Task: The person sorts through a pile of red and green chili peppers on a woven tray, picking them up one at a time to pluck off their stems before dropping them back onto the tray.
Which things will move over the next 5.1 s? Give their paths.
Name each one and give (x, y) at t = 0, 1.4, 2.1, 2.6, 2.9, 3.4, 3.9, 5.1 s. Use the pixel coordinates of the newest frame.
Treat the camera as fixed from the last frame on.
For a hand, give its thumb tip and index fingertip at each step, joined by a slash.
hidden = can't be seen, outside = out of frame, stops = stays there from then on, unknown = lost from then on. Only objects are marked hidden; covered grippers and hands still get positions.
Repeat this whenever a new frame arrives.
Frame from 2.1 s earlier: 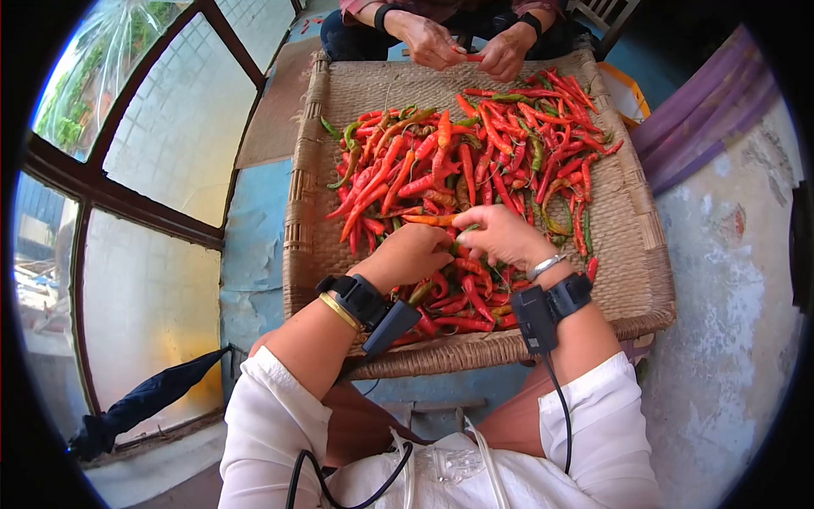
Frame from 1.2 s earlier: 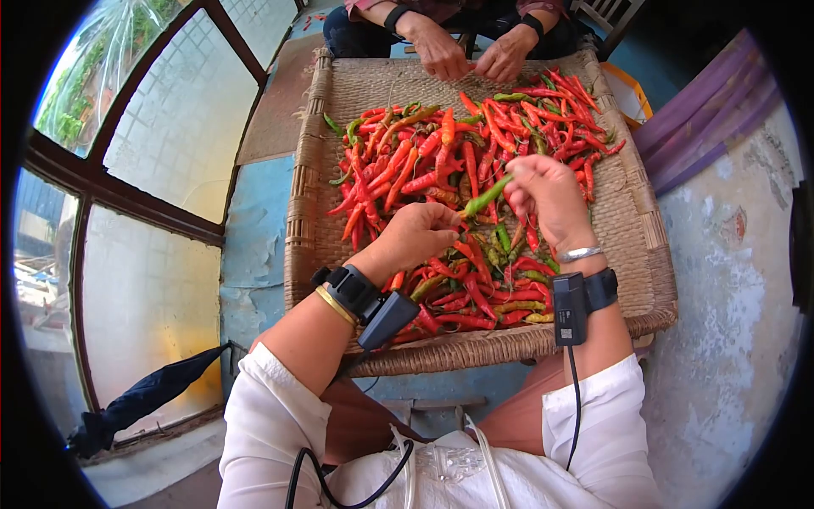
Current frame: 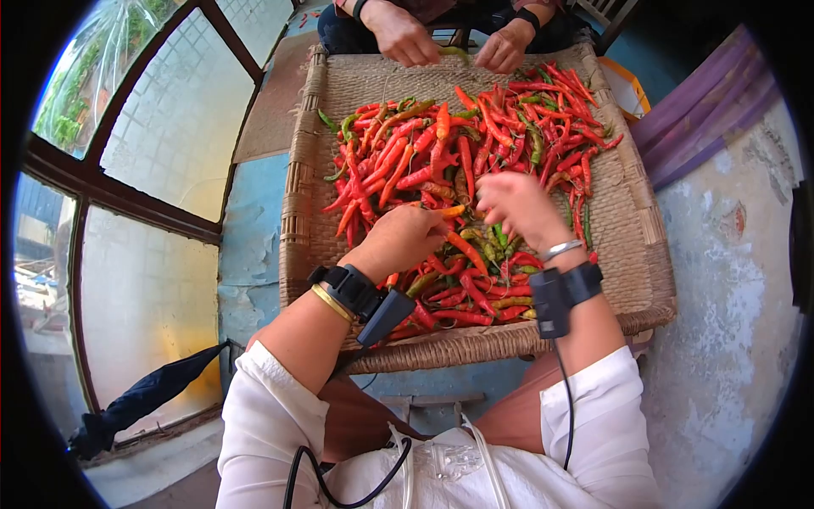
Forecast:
left hand: (438, 241)/(441, 230) (425, 253)/(434, 246) (448, 235)/(446, 226) (362, 201)/(362, 194) (357, 203)/(361, 194) (443, 227)/(441, 215) (405, 166)/(398, 143) (397, 232)/(389, 220)
right hand: (483, 192)/(478, 188) (537, 149)/(531, 149) (462, 204)/(462, 206) (507, 164)/(492, 162) (485, 179)/(473, 178) (453, 215)/(450, 214) (536, 148)/(519, 149) (557, 167)/(543, 161)

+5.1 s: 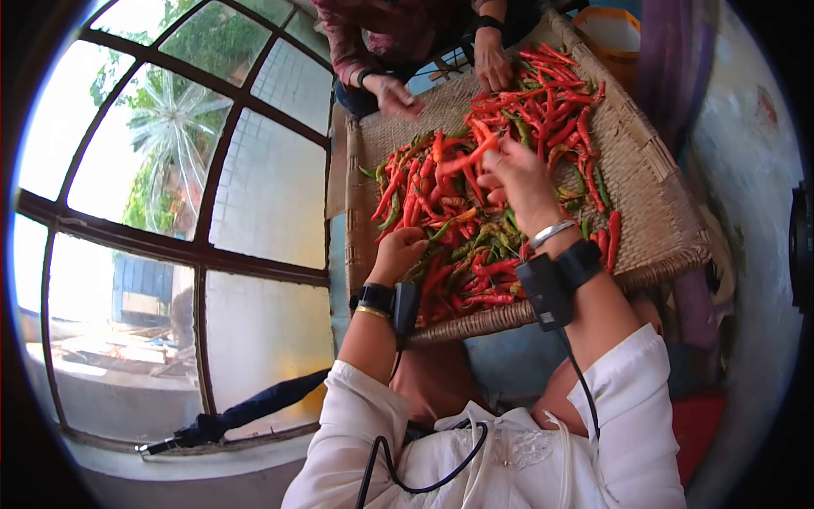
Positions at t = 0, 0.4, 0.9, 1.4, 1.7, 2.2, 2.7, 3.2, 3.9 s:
curved orange-red chili: (468, 158) (491, 135) stops
long green chili: hidden (426, 216) (422, 232) (457, 213) (462, 94) (499, 112) stops
left hand: (426, 242)/(422, 235) (428, 231)/(426, 229) (422, 236)/(424, 227) (407, 205)/(416, 211) (445, 243)/(446, 230) (448, 254)/(451, 243) (440, 224)/(441, 222) (443, 264)/(450, 253) (445, 271)/(439, 265)
right hand: (488, 153)/(485, 153) (486, 207)/(485, 201) (447, 258)/(453, 230) (460, 201)/(468, 198) (475, 137)/(495, 121) (453, 225)/(459, 212) (447, 236)/(460, 228) (450, 196)/(456, 185) (475, 197)/(479, 193)

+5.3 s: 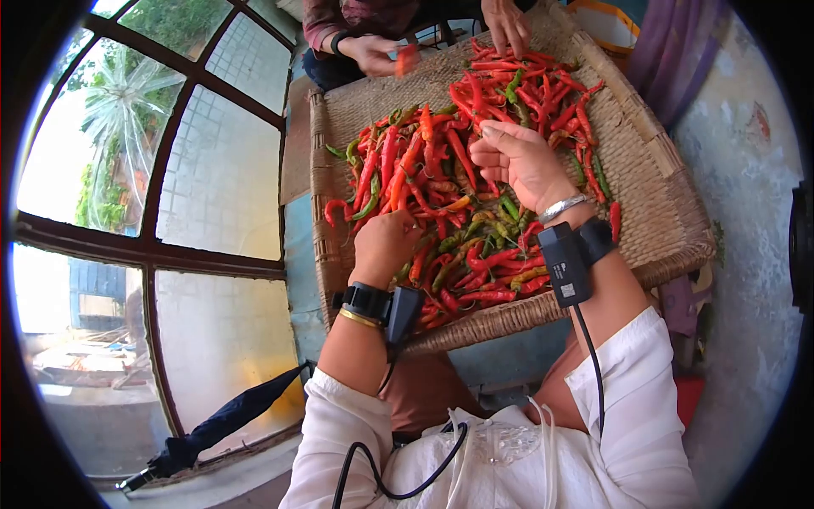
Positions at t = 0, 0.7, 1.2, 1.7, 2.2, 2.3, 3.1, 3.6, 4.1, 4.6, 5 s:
olive green chili: hidden hidden (455, 215) (485, 90) (485, 90) (485, 90) (485, 90) (485, 90) (485, 90) hidden hidden
orange-red chili: hidden hidden hidden hidden (442, 209) (448, 210) (506, 104) stops
yellow-green chili: hidden hidden hidden hidden hidden hidden hidden hidden (452, 221) (433, 203) (444, 178)
left hand: (420, 234)/(406, 229) (437, 233)/(433, 230) (419, 251)/(412, 245) (420, 271)/(412, 267) (443, 240)/(445, 234) (441, 242)/(443, 234) (449, 254)/(451, 234) (444, 248)/(446, 242) (450, 254)/(451, 235) (423, 190)/(426, 191) (403, 177)/(402, 180)
right hand: (489, 125)/(481, 127) (430, 216)/(437, 214) (464, 193)/(464, 190) (440, 200)/(440, 194) (434, 216)/(439, 216) (439, 213)/(445, 215) (447, 199)/(449, 193) (447, 205)/(452, 202) (454, 207)/(456, 193) (440, 212)/(439, 199) (448, 185)/(451, 180)

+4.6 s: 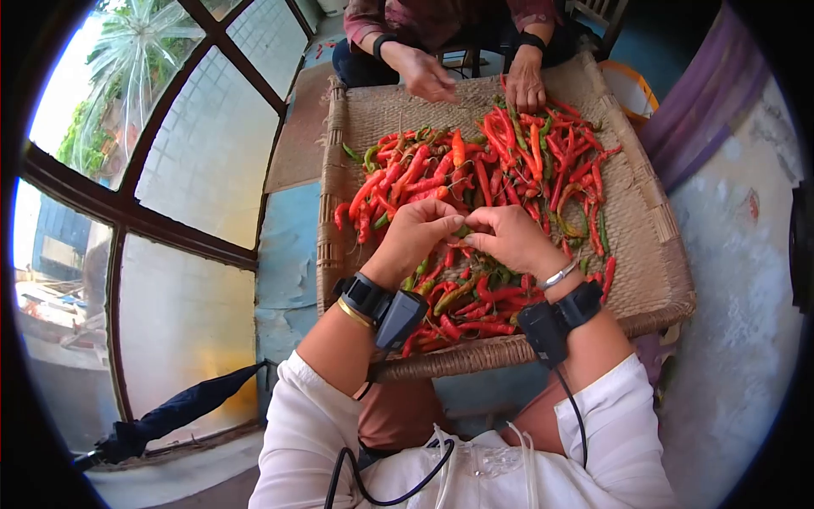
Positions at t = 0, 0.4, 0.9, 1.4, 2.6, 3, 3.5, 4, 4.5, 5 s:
yellow-green chili: (463, 230) (481, 208) hidden hidden hidden hidden hidden hidden hidden hidden
long red chili: hidden hidden hidden hidden (454, 208) (460, 210) (493, 132) stops
red chili: hidden hidden hidden hidden hidden hidden (472, 216) (470, 211) (478, 124) (483, 127)
left hand: (456, 215)/(457, 217) (434, 198)/(431, 200) (421, 221)/(409, 178) (453, 263)/(450, 236) (449, 231)/(447, 218) (458, 226)/(455, 208) (461, 240)/(455, 225) (455, 228)/(450, 215) (446, 230)/(449, 212) (462, 218)/(464, 202)
right hand: (468, 241)/(467, 227) (485, 217)/(486, 212) (483, 191)/(474, 190) (474, 222)/(471, 216) (476, 201)/(473, 195) (468, 214)/(469, 212) (529, 149)/(525, 141) (469, 214)/(468, 199) (511, 166)/(521, 142) (463, 226)/(466, 216)

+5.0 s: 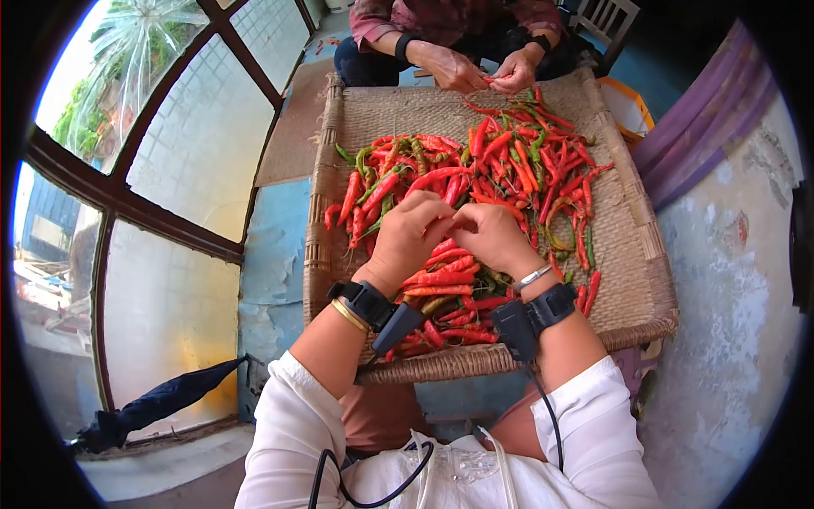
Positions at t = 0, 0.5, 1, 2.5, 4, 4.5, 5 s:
thick red chili: (452, 227) (468, 158) (477, 165) stops
tapered red chili: hidden hidden hidden (433, 206) (436, 134) stops
slender orange chili: hidden hidden hidden hidden (448, 231) (464, 194) (502, 145)
left hand: (452, 226)/(455, 210) (450, 270)/(442, 259) (450, 259)/(447, 245) (438, 205)/(440, 217) (439, 235)/(438, 230) (459, 252)/(462, 235) (464, 276)/(462, 262)
right hand: (452, 234)/(455, 224) (509, 162)/(494, 162) (465, 258)/(469, 252) (454, 224)/(450, 213) (460, 240)/(455, 230) (461, 202)/(459, 211) (522, 163)/(509, 166)

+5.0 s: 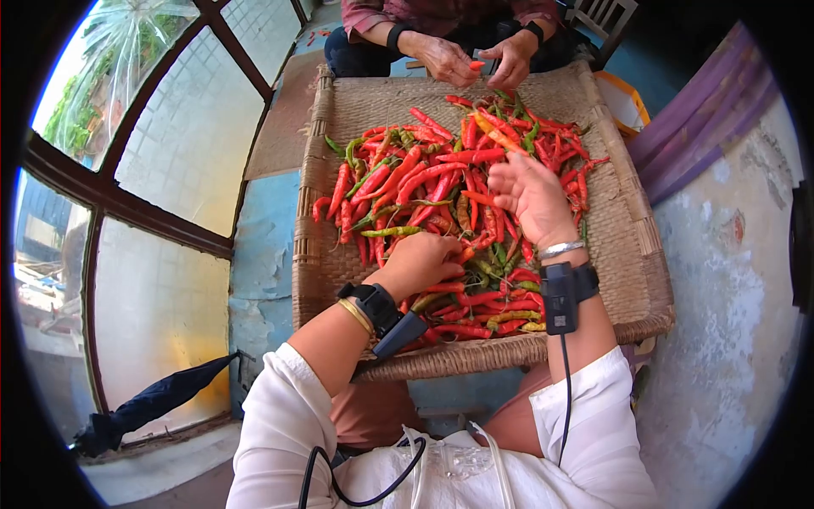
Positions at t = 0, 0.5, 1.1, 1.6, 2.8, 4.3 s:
slender orange chili: (499, 135) (508, 151) stops
orange-red chili: hidden (464, 260) (502, 149) (487, 133) stops
left hand: (457, 270)/(455, 256) (456, 268)/(450, 262) (446, 252)/(444, 240) (441, 211)/(447, 208) (465, 244)/(457, 237) (445, 248)/(442, 236)
right hand: (518, 155)/(504, 158) (474, 260)/(491, 262) (519, 146)/(508, 154) (435, 225)/(432, 209) (466, 229)/(467, 226) (458, 219)/(456, 218)

